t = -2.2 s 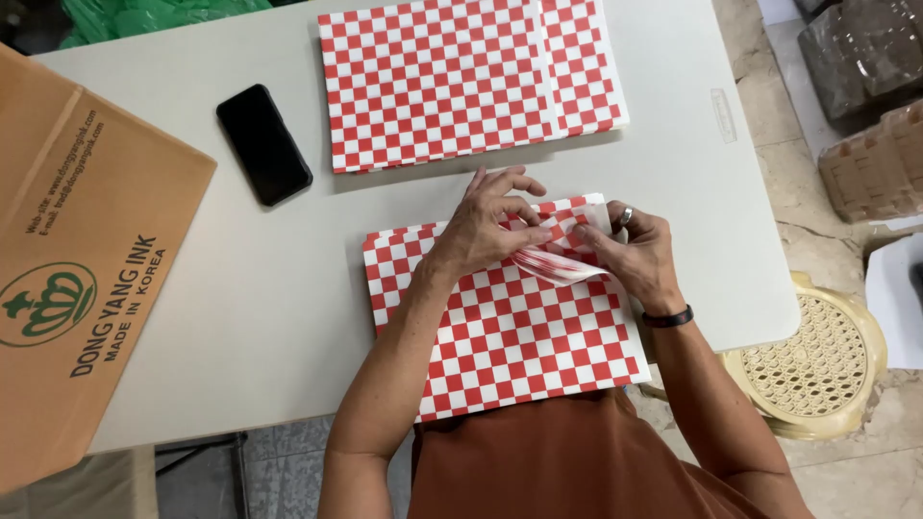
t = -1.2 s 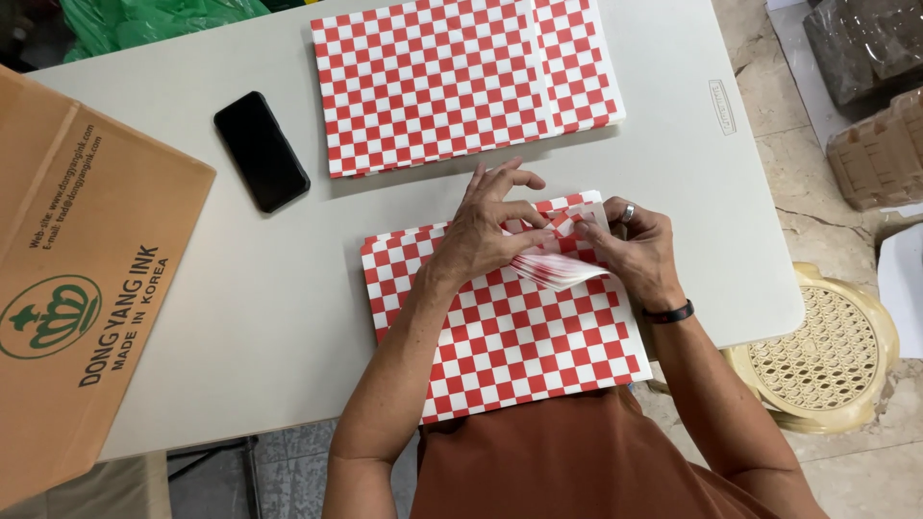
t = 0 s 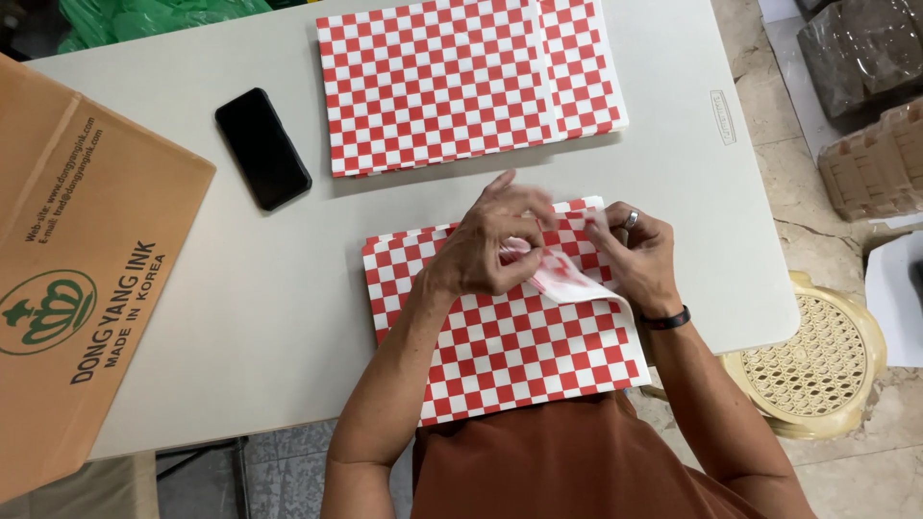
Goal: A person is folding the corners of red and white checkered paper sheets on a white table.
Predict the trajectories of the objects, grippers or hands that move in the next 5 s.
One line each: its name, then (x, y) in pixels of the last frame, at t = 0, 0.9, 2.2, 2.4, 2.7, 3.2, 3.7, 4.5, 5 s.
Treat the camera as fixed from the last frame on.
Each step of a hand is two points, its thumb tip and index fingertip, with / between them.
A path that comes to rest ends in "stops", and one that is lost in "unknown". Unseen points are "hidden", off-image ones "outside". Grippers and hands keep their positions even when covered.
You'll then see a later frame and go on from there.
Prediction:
left hand: (547, 254)/(535, 259) (554, 250)/(551, 243) (493, 183)/(493, 174) (337, 122)/(306, 93) (279, 121)/(237, 94) (299, 136)/(264, 91) (571, 395)/(567, 375) (525, 235)/(547, 210) (541, 228)/(519, 248)
right hand: (588, 223)/(590, 237) (593, 224)/(592, 234) (598, 245)/(590, 236) (575, 246)/(590, 239) (575, 241)/(590, 247) (576, 236)/(590, 243) (572, 241)/(608, 254) (583, 243)/(590, 235) (624, 226)/(594, 192)

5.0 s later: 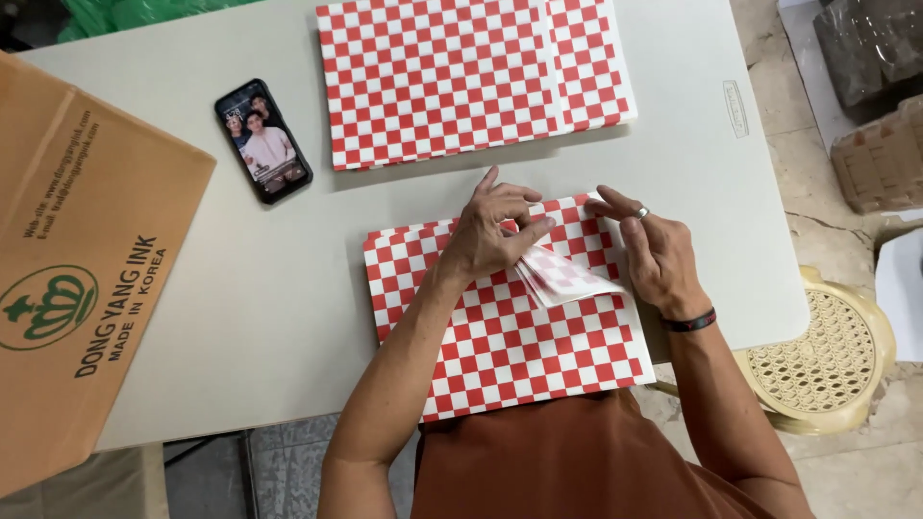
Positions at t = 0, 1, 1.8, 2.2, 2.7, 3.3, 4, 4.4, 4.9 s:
left hand: (549, 223)/(526, 244) (548, 229)/(529, 230) (554, 242)/(532, 238) (549, 236)/(547, 209) (569, 252)/(563, 225) (570, 242)/(551, 241) (558, 236)/(528, 243) (556, 239)/(533, 235) (556, 236)/(533, 253)
right hand: (634, 223)/(603, 187) (657, 250)/(609, 200) (621, 240)/(591, 195) (588, 236)/(594, 232) (576, 239)/(589, 243) (588, 237)/(595, 244) (622, 233)/(595, 192) (624, 252)/(581, 207) (631, 233)/(603, 188)

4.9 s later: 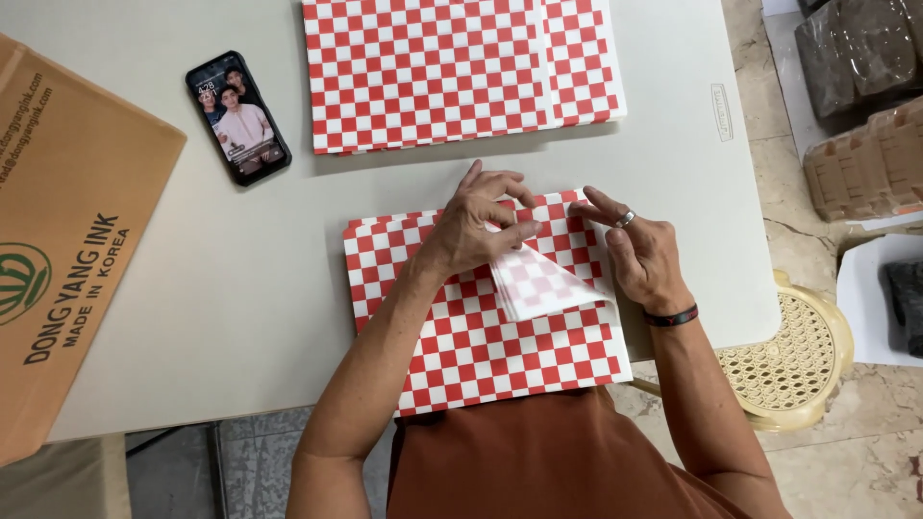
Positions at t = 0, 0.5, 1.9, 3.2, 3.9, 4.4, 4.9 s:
left hand: (541, 231)/(517, 247) (541, 230)/(518, 234) (546, 240)/(527, 234) (530, 236)/(525, 241) (536, 231)/(533, 214) (529, 225)/(544, 204) (527, 224)/(551, 214)
right hand: (615, 231)/(589, 184) (604, 241)/(575, 197) (612, 227)/(585, 187) (629, 227)/(602, 182) (612, 242)/(591, 189) (638, 227)/(613, 182) (598, 234)/(590, 201)

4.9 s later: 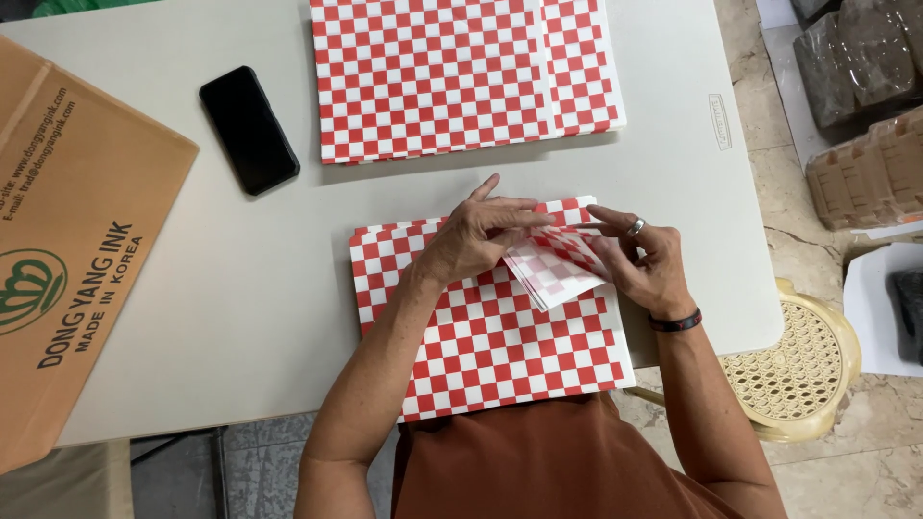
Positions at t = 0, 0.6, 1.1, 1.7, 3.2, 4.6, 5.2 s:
left hand: (529, 231)/(552, 221) (535, 245)/(524, 253) (546, 250)/(547, 246) (517, 201)/(529, 233) (544, 231)/(522, 248) (541, 243)/(533, 232) (539, 227)/(526, 248)
right hand: (599, 240)/(590, 209) (586, 236)/(585, 237) (587, 239)/(586, 240) (628, 254)/(578, 226) (615, 230)/(588, 196) (611, 246)/(576, 205) (628, 226)/(596, 192)

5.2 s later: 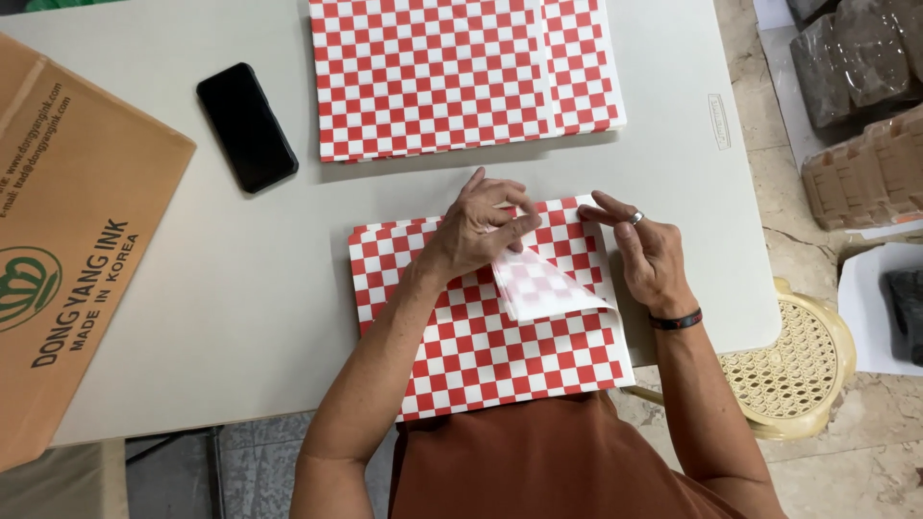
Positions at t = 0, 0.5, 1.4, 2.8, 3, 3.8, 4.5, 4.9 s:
left hand: (539, 225)/(526, 246) (534, 235)/(535, 201) (532, 230)/(542, 221) (537, 240)/(528, 229) (535, 237)/(536, 202) (539, 237)/(519, 239) (535, 230)/(533, 201) (539, 231)/(516, 239)
right hand: (628, 224)/(597, 190) (629, 237)/(600, 187) (609, 214)/(588, 234) (597, 239)/(567, 202) (628, 249)/(601, 194) (605, 228)/(582, 196) (637, 231)/(600, 190) (605, 234)/(577, 200)

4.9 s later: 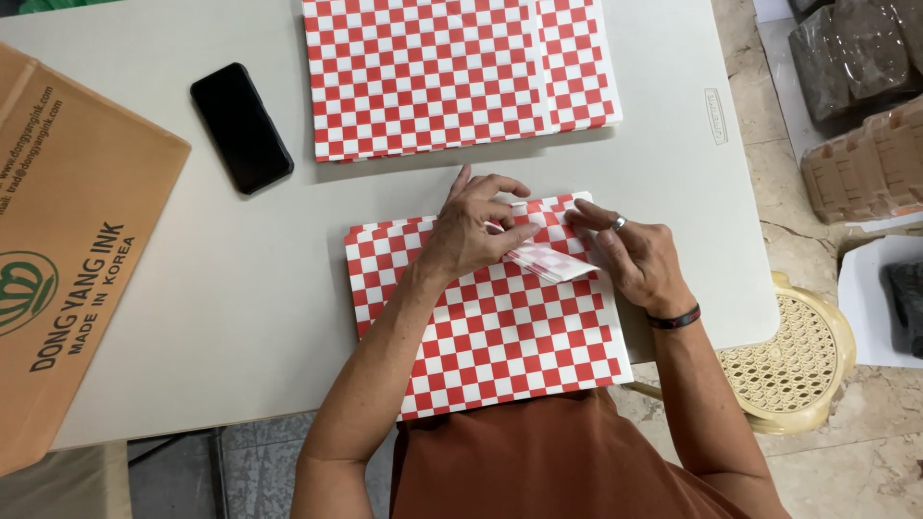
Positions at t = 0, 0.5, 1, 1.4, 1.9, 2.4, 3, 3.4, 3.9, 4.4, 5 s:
left hand: (537, 230)/(514, 238) (529, 217)/(525, 224) (539, 232)/(527, 231) (537, 232)/(531, 211) (540, 240)/(531, 206) (543, 237)/(518, 219) (537, 241)/(534, 240) (547, 241)/(530, 220) (549, 251)/(534, 218) (524, 242)/(518, 247) (535, 234)/(517, 248)
right hand: (603, 232)/(575, 199) (636, 222)/(603, 184) (606, 230)/(578, 197) (585, 238)/(591, 215) (575, 234)/(579, 240) (578, 234)/(589, 243) (586, 225)/(588, 242) (578, 234)/(592, 250) (573, 242)/(598, 253) (576, 235)/(586, 243) (613, 225)/(585, 191)

